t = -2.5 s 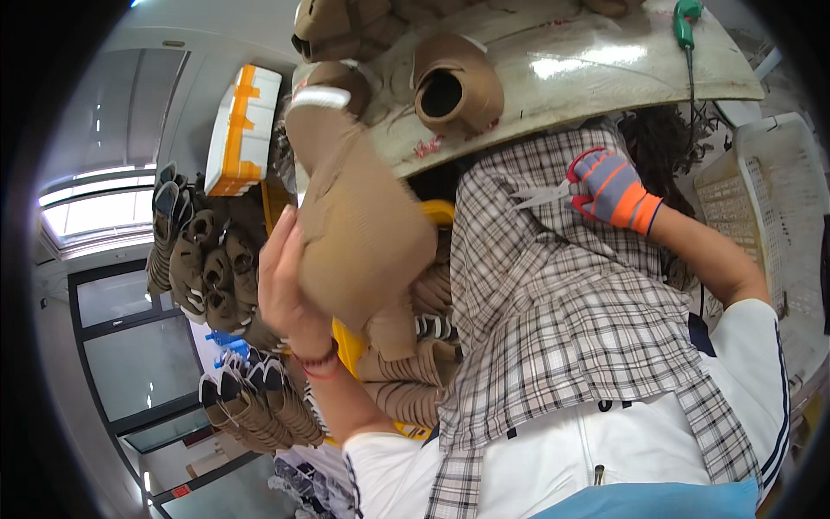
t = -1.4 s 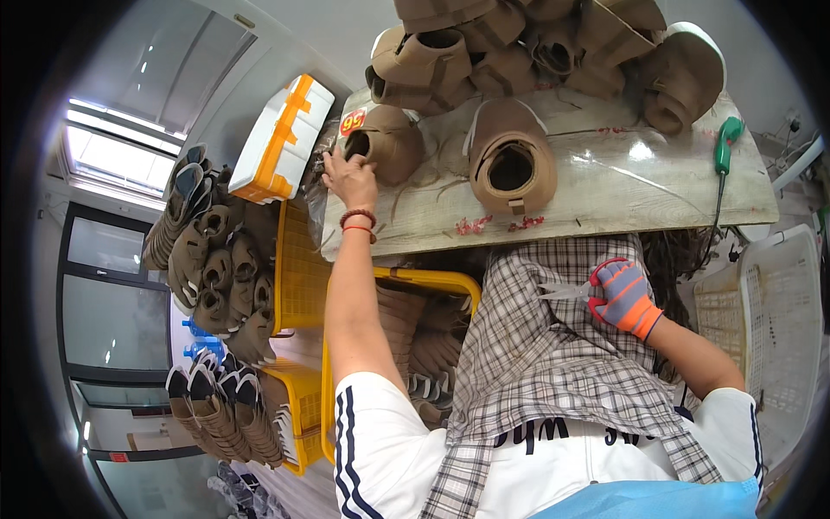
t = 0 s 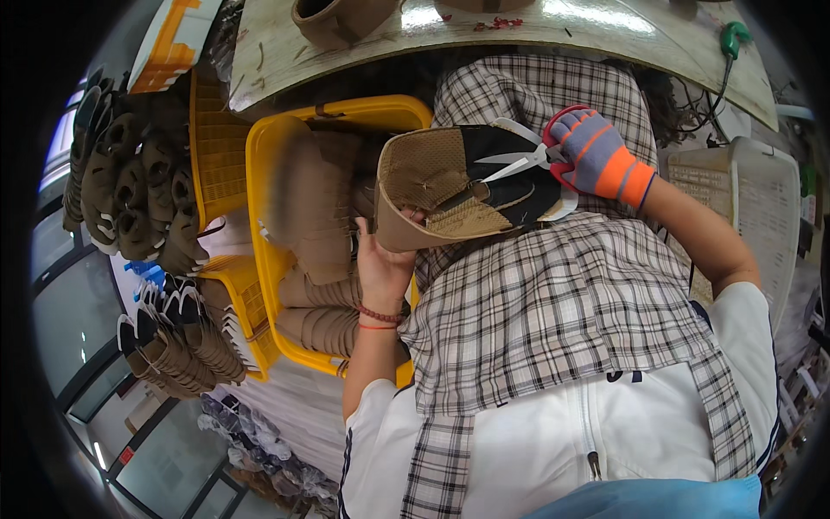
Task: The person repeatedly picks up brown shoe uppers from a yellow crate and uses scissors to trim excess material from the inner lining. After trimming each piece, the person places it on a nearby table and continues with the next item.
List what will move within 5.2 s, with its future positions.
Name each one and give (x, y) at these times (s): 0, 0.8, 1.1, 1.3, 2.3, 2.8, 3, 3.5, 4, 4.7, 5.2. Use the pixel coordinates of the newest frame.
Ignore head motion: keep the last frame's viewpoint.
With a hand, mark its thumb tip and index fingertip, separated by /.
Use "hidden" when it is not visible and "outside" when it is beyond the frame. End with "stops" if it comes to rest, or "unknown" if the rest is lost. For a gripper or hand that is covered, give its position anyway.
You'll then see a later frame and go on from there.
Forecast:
red-handled scissors: (539, 157) (522, 152) (490, 158) (498, 155) (486, 150) (531, 140) (521, 147) (517, 142) (509, 172) (487, 179) (515, 187)
left hand: (365, 218)/(397, 206) (395, 189)/(417, 176) (395, 188)/(413, 176) (395, 189)/(415, 177) (399, 191)/(420, 179) (381, 183)/(399, 158) (384, 180)/(400, 156) (392, 178)/(409, 151) (409, 214)/(406, 198) (422, 225)/(430, 212) (429, 225)/(425, 211)
right hand: (557, 164)/(553, 141) (542, 160)/(537, 136) (513, 162)/(507, 134) (521, 160)/(514, 130) (505, 152)/(502, 131) (549, 142)/(542, 114) (542, 148)/(532, 116) (536, 142)/(531, 116) (531, 180)/(526, 156) (519, 174)/(516, 157) (538, 190)/(533, 169)

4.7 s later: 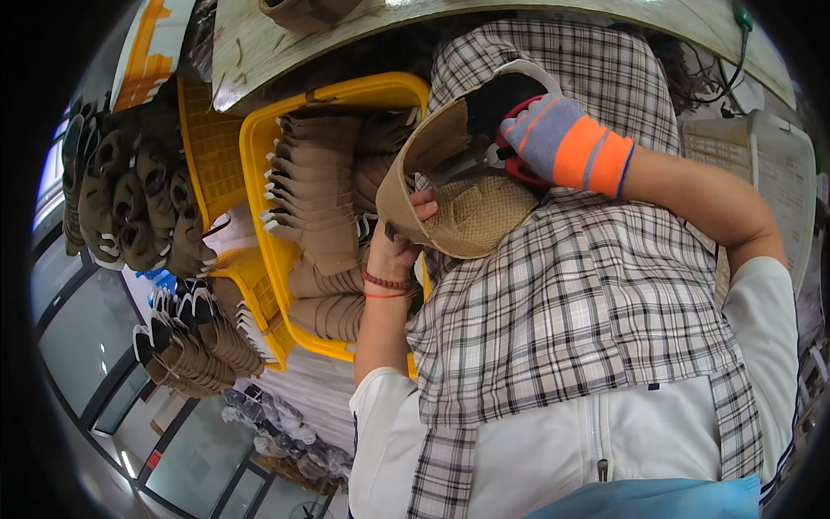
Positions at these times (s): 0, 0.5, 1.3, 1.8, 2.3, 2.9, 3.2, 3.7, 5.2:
red-handled scissors: (494, 156) (525, 163) (540, 157) (542, 158) (542, 172) (540, 154) (536, 144) (525, 147) (494, 168)
right hand: (528, 149)/(524, 131) (550, 165)/(543, 143) (563, 162)/(558, 137) (563, 166)/(560, 145) (564, 179)/(568, 157) (562, 165)/(561, 137) (562, 151)/(555, 124) (551, 150)/(545, 124) (514, 181)/(533, 153)

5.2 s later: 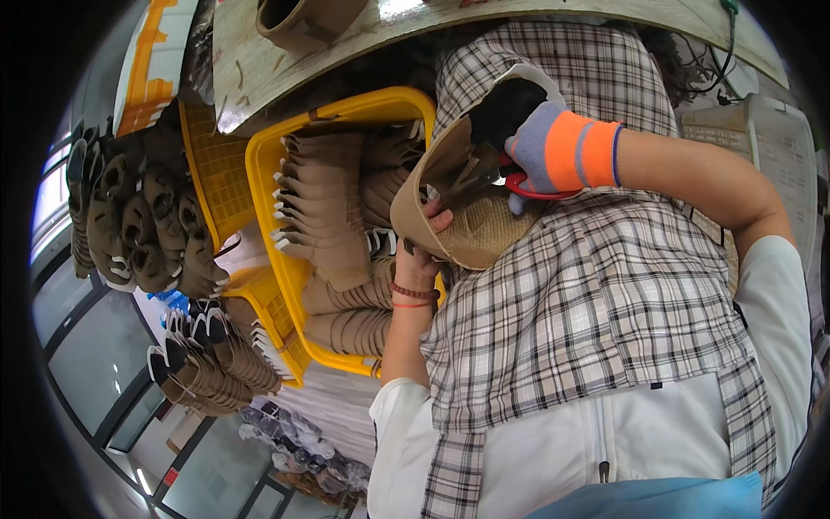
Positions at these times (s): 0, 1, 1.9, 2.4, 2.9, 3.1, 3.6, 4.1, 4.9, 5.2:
red-handled scissors: (499, 175) (483, 148) (539, 138) (523, 129) (522, 137) (557, 124) (548, 117) (559, 112) (589, 91) (541, 116)
brown shoe upper: (467, 180) (467, 177) (471, 172) (474, 169) (460, 170) (382, 206) outside outside stops
brown shoe upper: (311, 21) (311, 21) (311, 21) (311, 21) (311, 21) (311, 21) (311, 21) (311, 21) (212, 103) (443, 169)
left hand: (447, 216)/(445, 197) (399, 177)/(404, 157) (420, 161)/(414, 141) (418, 156)/(416, 141) (416, 175)/(407, 152) (363, 210)/(363, 168) outside unknown
right hand: (520, 188)/(537, 158) (489, 161)/(547, 159) (547, 126)/(574, 169) (532, 141)/(564, 141) (541, 155)/(559, 146) (571, 146)/(575, 145) (562, 137)/(556, 135) (571, 137)/(563, 137) (589, 128)/(593, 94) (565, 125)/(558, 93)

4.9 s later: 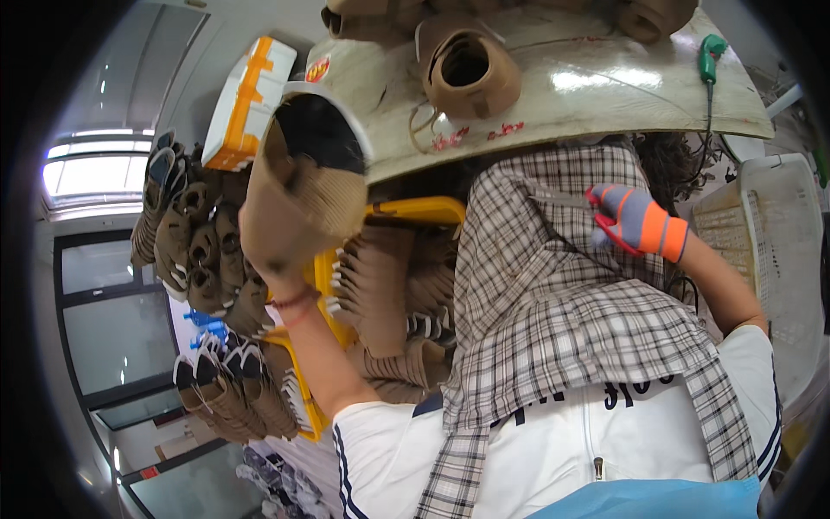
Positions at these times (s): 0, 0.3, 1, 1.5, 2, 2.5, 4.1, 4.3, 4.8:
red-handled scissors: (586, 202) (547, 226) (540, 231) (530, 229) (511, 238) (519, 232) (540, 272) (543, 272) (547, 253)
brown shoe upper: (306, 182) (476, 268) (496, 272) (493, 272) (497, 275) (489, 270) (494, 279) stops
left hand: (286, 212)/(282, 199) (456, 299)/(452, 295) (442, 274)/(464, 265) (441, 275)/(459, 262) (443, 274)/(467, 262) (438, 269)/(451, 254) (472, 314)/(469, 299) (472, 315)/(467, 300) (475, 316)/(474, 297)
right hand: (585, 233)/(590, 204) (566, 232)/(559, 208) (559, 234)/(551, 217) (547, 232)/(537, 212) (532, 236)/(525, 215) (537, 238)/(533, 218) (560, 273)/(551, 256) (566, 271)/(557, 254) (568, 254)/(559, 233)

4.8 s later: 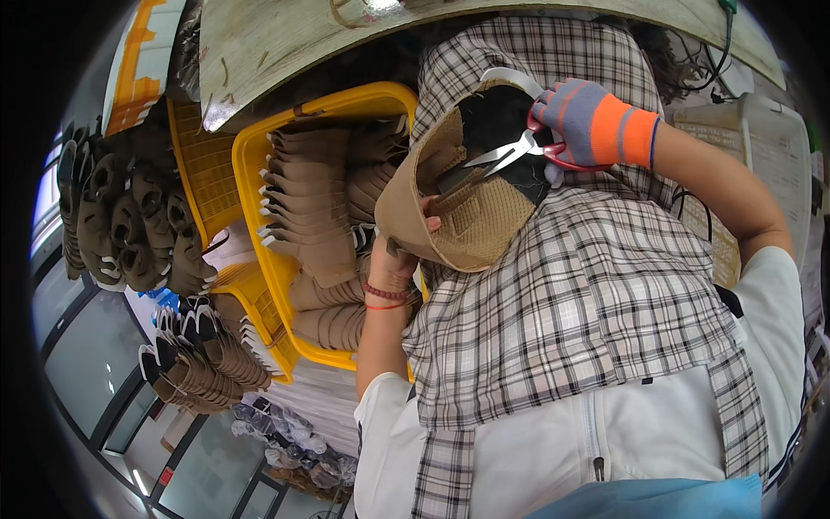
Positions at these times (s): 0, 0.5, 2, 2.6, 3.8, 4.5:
red-handled scissors: (525, 144) (525, 151) (497, 147) (471, 158) (529, 153) (526, 142)
brown shoe upper: (458, 179) (459, 179) (456, 179) (451, 179) (456, 160) (457, 168)
left hand: (437, 224)/(432, 199) (437, 222)/(434, 200) (389, 183)/(398, 173) (395, 182)/(389, 172) (400, 146)/(403, 126) (408, 167)/(402, 145)
right hand: (554, 147)/(541, 120) (555, 154)/(555, 131) (506, 158)/(555, 165) (469, 176)/(531, 159) (536, 141)/(572, 186) (549, 163)/(556, 146)

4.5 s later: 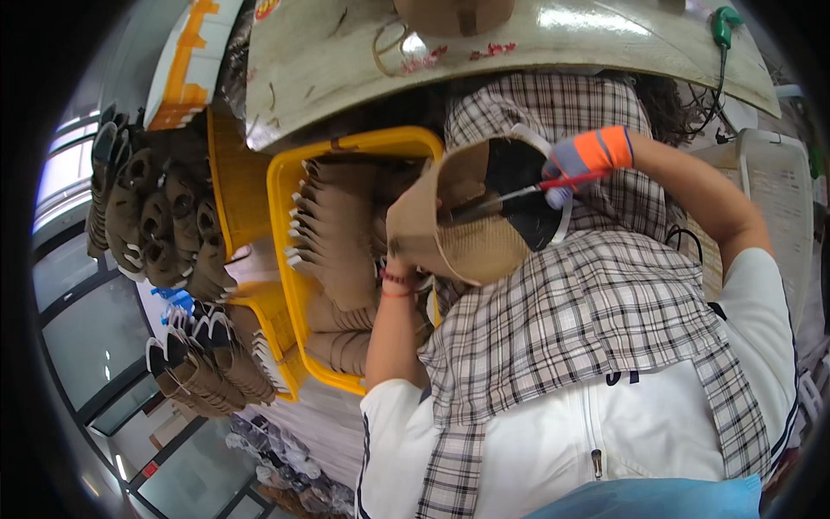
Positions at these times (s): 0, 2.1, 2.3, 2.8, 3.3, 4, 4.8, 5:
red-handled scissors: (534, 188) (627, 140) (610, 106) (527, 169) (533, 175) (496, 169) (531, 148) (549, 205)
brown shoe upper: (473, 210) outside outside outside outside hidden hidden hidden
brown shoe upper: hidden (244, 105) (472, 202) (473, 201) (474, 197) (481, 202) (473, 201) (472, 205)
left hand: (431, 206)/(426, 186) (158, 231)/(157, 169) (365, 231)/(385, 206) (409, 212)/(418, 196) (426, 203)/(432, 188) (425, 199)/(436, 178) (413, 195)/(424, 176) (427, 237)/(428, 217)
right hand: (553, 207)/(561, 192) (610, 150)/(603, 147) (606, 131)/(604, 112) (545, 175)/(541, 152) (551, 176)/(548, 155) (525, 167)/(515, 146) (548, 165)/(546, 141) (565, 210)/(563, 186)

